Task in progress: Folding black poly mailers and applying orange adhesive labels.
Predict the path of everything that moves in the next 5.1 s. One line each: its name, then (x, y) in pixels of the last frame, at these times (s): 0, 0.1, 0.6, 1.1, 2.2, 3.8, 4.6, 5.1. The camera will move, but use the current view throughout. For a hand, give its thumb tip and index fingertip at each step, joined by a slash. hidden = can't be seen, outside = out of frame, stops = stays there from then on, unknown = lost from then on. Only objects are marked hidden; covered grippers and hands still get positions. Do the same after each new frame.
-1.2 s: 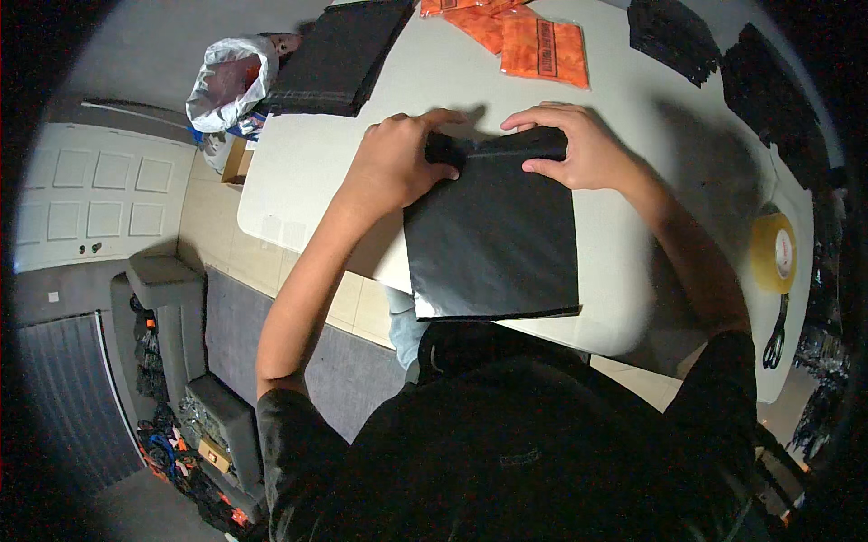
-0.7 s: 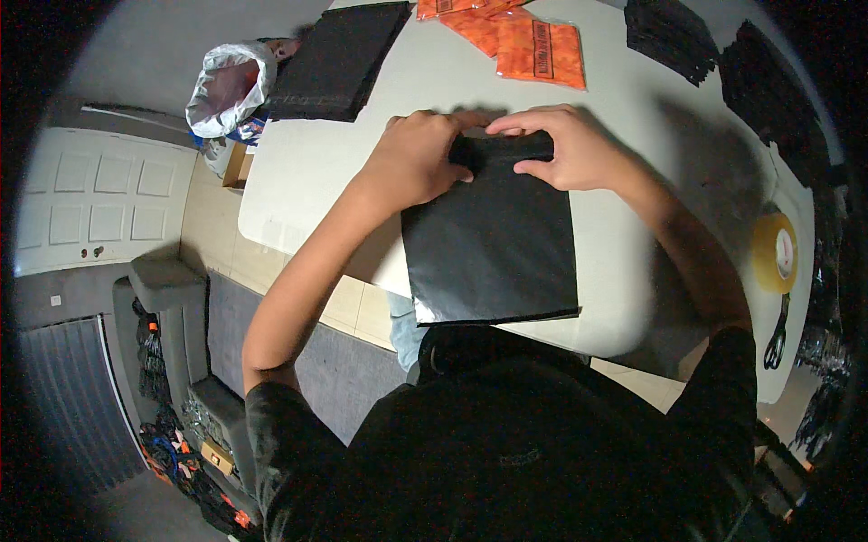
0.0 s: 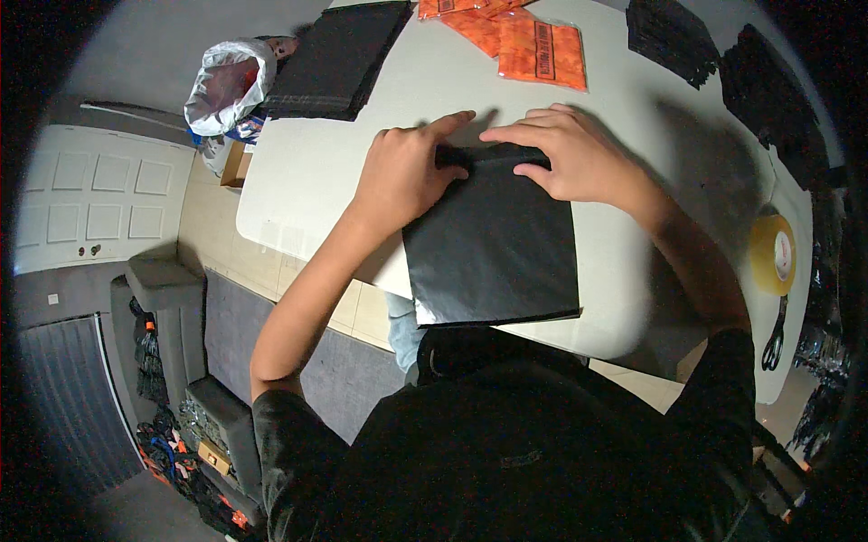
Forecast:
black poly mailer: (492, 236) (492, 237) (492, 243) (494, 245) (505, 238) (435, 182) (434, 196) (436, 194)
orange adhesive label pouch: (542, 54) (542, 54) (542, 54) (542, 54) (542, 54) (541, 55) (612, 129) (612, 129)
left hand: (457, 172)/(469, 119) (454, 175)/(469, 122) (446, 179)/(464, 129) (438, 206)/(463, 138) (466, 205)/(472, 155) (525, 234)/(514, 212) (519, 237)/(505, 186) (509, 236)/(487, 187)
right hand: (523, 170)/(488, 136) (524, 169)/(489, 137) (523, 171)/(488, 144) (544, 199)/(493, 156) (484, 252)/(495, 169) (503, 31)/(529, 2) (550, 225)/(560, 199) (528, 249)/(536, 220)

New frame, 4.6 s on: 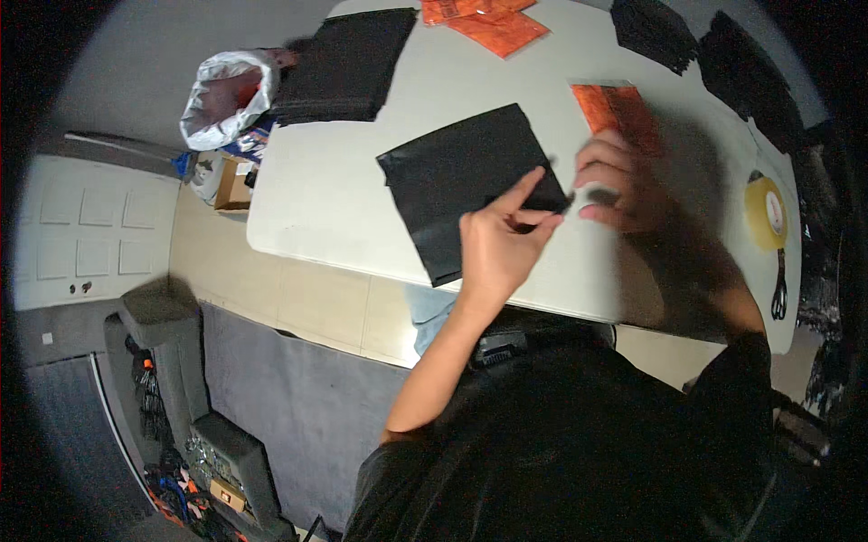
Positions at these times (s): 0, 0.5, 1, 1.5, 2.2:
black poly mailer: (467, 188) (473, 184) (514, 158) (522, 160) (532, 155)
left hand: (551, 222)/(534, 174) (545, 220)/(520, 175) (491, 235)/(477, 220) (529, 208)/(512, 212) (549, 218)/(532, 221)
right hand: (580, 207)/(587, 182) (563, 231)/(570, 202) (591, 127)/(590, 124) (580, 162)/(594, 126) (555, 224)/(566, 213)

